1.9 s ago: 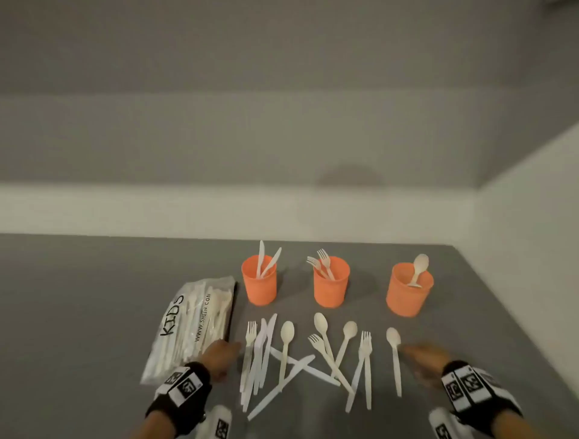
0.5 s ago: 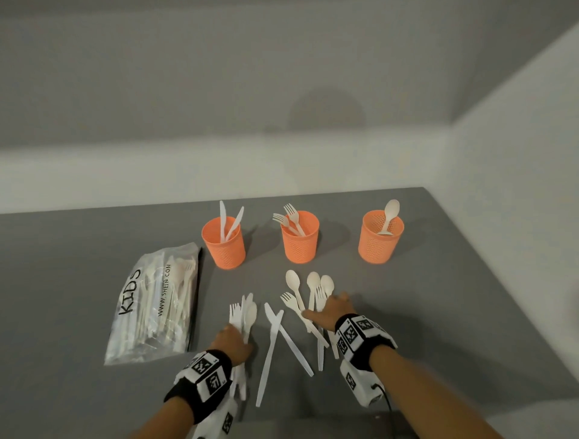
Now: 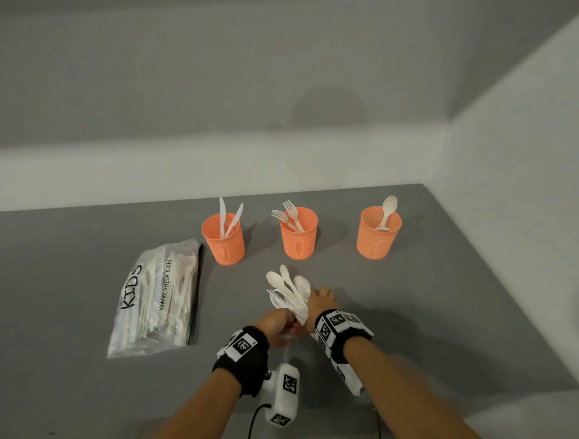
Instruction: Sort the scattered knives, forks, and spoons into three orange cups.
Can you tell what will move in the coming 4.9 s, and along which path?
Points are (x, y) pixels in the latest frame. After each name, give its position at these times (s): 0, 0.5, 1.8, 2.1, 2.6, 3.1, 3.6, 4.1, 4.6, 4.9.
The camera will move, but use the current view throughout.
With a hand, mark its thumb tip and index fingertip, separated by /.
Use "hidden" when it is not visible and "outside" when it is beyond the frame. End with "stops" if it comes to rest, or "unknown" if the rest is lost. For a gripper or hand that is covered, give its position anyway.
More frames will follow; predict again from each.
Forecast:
bunch of white plastic cutlery: (289, 294) (301, 306) (332, 237) (318, 235) (297, 227) (299, 242) (304, 243) (305, 243) (297, 241) (298, 239)
bunch of white plastic knives: hidden hidden hidden hidden hidden hidden (255, 211) (257, 212) (260, 222) (219, 205)
left hand: (289, 324)/(298, 324) (275, 320)/(279, 321) (311, 290)/(330, 291) (305, 253)/(321, 250) (291, 243)/(306, 251) (278, 219)/(283, 224) (260, 201)/(261, 206) (266, 201)/(272, 208) (265, 218)/(275, 228) (220, 192)/(228, 194)
right hand: (298, 324)/(315, 294) (311, 318)/(308, 297) (315, 247)/(322, 232) (298, 243)/(310, 225) (272, 238)/(273, 229) (280, 247)/(279, 244) (289, 250)/(280, 244) (287, 241)/(283, 246) (278, 240)/(274, 238) (281, 240)/(280, 236)

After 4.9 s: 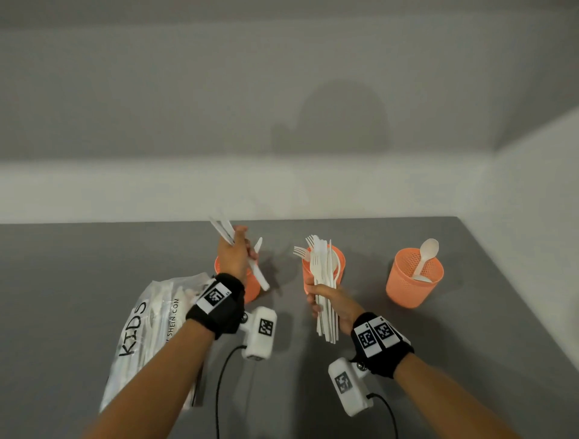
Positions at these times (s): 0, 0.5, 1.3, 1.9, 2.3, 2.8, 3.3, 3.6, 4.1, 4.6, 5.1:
bunch of white plastic knives: hidden hidden hidden (275, 241) (281, 246) (265, 256) (272, 261) (282, 263) (280, 264) (234, 237) (220, 231)
left hand: (239, 228)/(247, 232) (234, 227)/(235, 234) (296, 247)/(295, 257) (261, 221)/(266, 226) (299, 255)/(296, 255) (280, 237)/(281, 245) (262, 229)/(276, 240) (306, 249)/(301, 260) (301, 251)/(297, 257) (225, 204)/(231, 218) (229, 204)/(230, 227)
right hand: (305, 288)/(305, 284) (305, 288)/(304, 286) (301, 291)/(301, 291) (304, 298)/(305, 294) (302, 297)/(291, 294) (308, 296)/(299, 291) (305, 299)/(304, 293) (304, 296)/(305, 288) (302, 297)/(300, 286) (305, 295)/(300, 293) (300, 280)/(304, 283)

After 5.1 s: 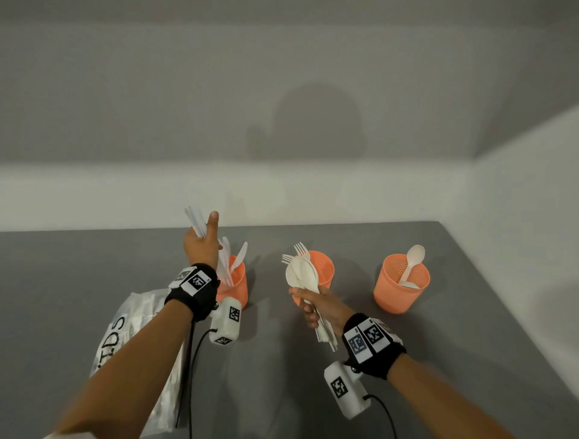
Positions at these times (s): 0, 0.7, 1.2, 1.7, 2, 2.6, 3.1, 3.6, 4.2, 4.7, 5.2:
bunch of white plastic cutlery: (312, 299) (305, 300) (312, 303) (309, 309) (309, 311) (324, 304) (321, 305) (326, 305) (325, 302) (331, 297) (400, 248)
bunch of white plastic knives: (206, 240) (207, 267) stops
bunch of white plastic forks: hidden hidden (282, 282) (278, 298) (289, 285) (287, 289) (271, 281) (264, 280) (276, 281) (285, 296) (285, 259)
left hand: (215, 212)/(216, 235) (282, 262)/(281, 266) (272, 264)/(283, 272) (310, 275)/(305, 283) (315, 285)/(312, 281) (306, 271)/(309, 279) (263, 256)/(280, 266) (283, 259)/(285, 266) (288, 264)/(289, 270) (287, 278)/(295, 287) (291, 233)/(293, 251)
right hand: (290, 289)/(293, 292) (283, 288)/(285, 299) (295, 290)/(287, 297) (284, 306)/(295, 315) (285, 322)/(286, 329) (308, 298)/(301, 298) (305, 304)/(296, 306) (318, 311)/(295, 304) (313, 283)/(307, 300) (316, 285)/(309, 295) (378, 236)/(390, 254)

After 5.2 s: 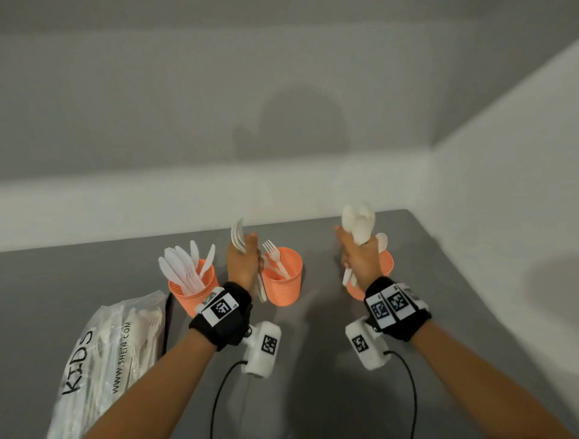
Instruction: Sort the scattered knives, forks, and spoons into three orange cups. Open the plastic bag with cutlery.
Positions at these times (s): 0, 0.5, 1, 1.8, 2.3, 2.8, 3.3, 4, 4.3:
bunch of white plastic cutlery: (357, 237) (390, 232) (379, 256) stops
bunch of white plastic forks: (247, 257) (262, 235) (275, 261) stops
left hand: (253, 231)/(254, 249) (262, 212)/(272, 236) (279, 244)/(279, 236) (226, 247)/(222, 234) unknown
right hand: (336, 227)/(347, 244) (372, 221)/(377, 236) (369, 243)/(370, 227) (322, 269)/(311, 267) unknown

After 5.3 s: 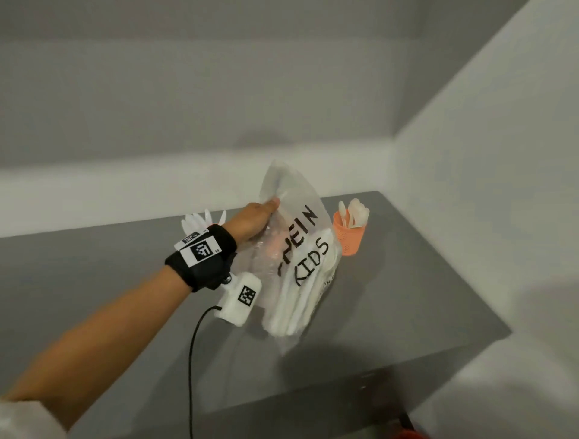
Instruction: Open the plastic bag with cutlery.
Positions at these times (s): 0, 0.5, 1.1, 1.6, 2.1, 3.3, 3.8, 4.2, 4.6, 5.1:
clear plastic bag of cutlery: hidden hidden (283, 270) (279, 268) (279, 271) (289, 271) (290, 275) (288, 287) (292, 292) (292, 305)

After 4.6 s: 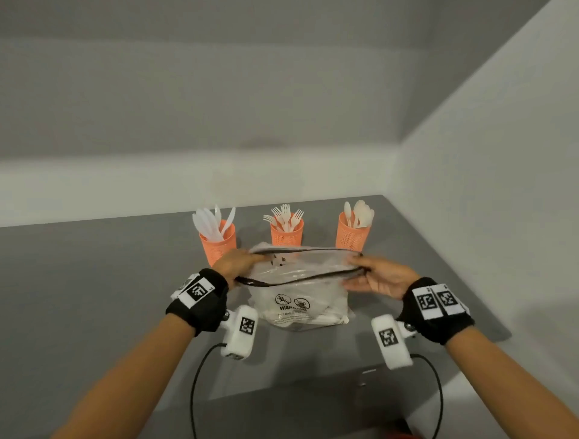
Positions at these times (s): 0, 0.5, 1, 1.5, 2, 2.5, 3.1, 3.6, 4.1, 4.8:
clear plastic bag of cutlery: (300, 286) (300, 299) (305, 303) (297, 308) (298, 311) (299, 314) (299, 318) (297, 304) (294, 315) (290, 300)
left hand: (272, 256)/(269, 259) (254, 272)/(255, 276) (290, 310)/(277, 318) (254, 283)/(258, 285) (279, 314)/(268, 323) (252, 282)/(271, 291) (272, 297)/(266, 288) (269, 267)/(270, 283) (251, 273)/(253, 273) (253, 310)/(263, 290)
right hand: (344, 260)/(337, 264) (336, 275)/(330, 280) (350, 267)/(341, 269) (314, 324)/(320, 327) (339, 272)/(334, 275) (322, 319)/(313, 318) (324, 295)/(336, 306) (337, 280)/(322, 285) (337, 281)/(336, 276) (321, 301)/(314, 289)

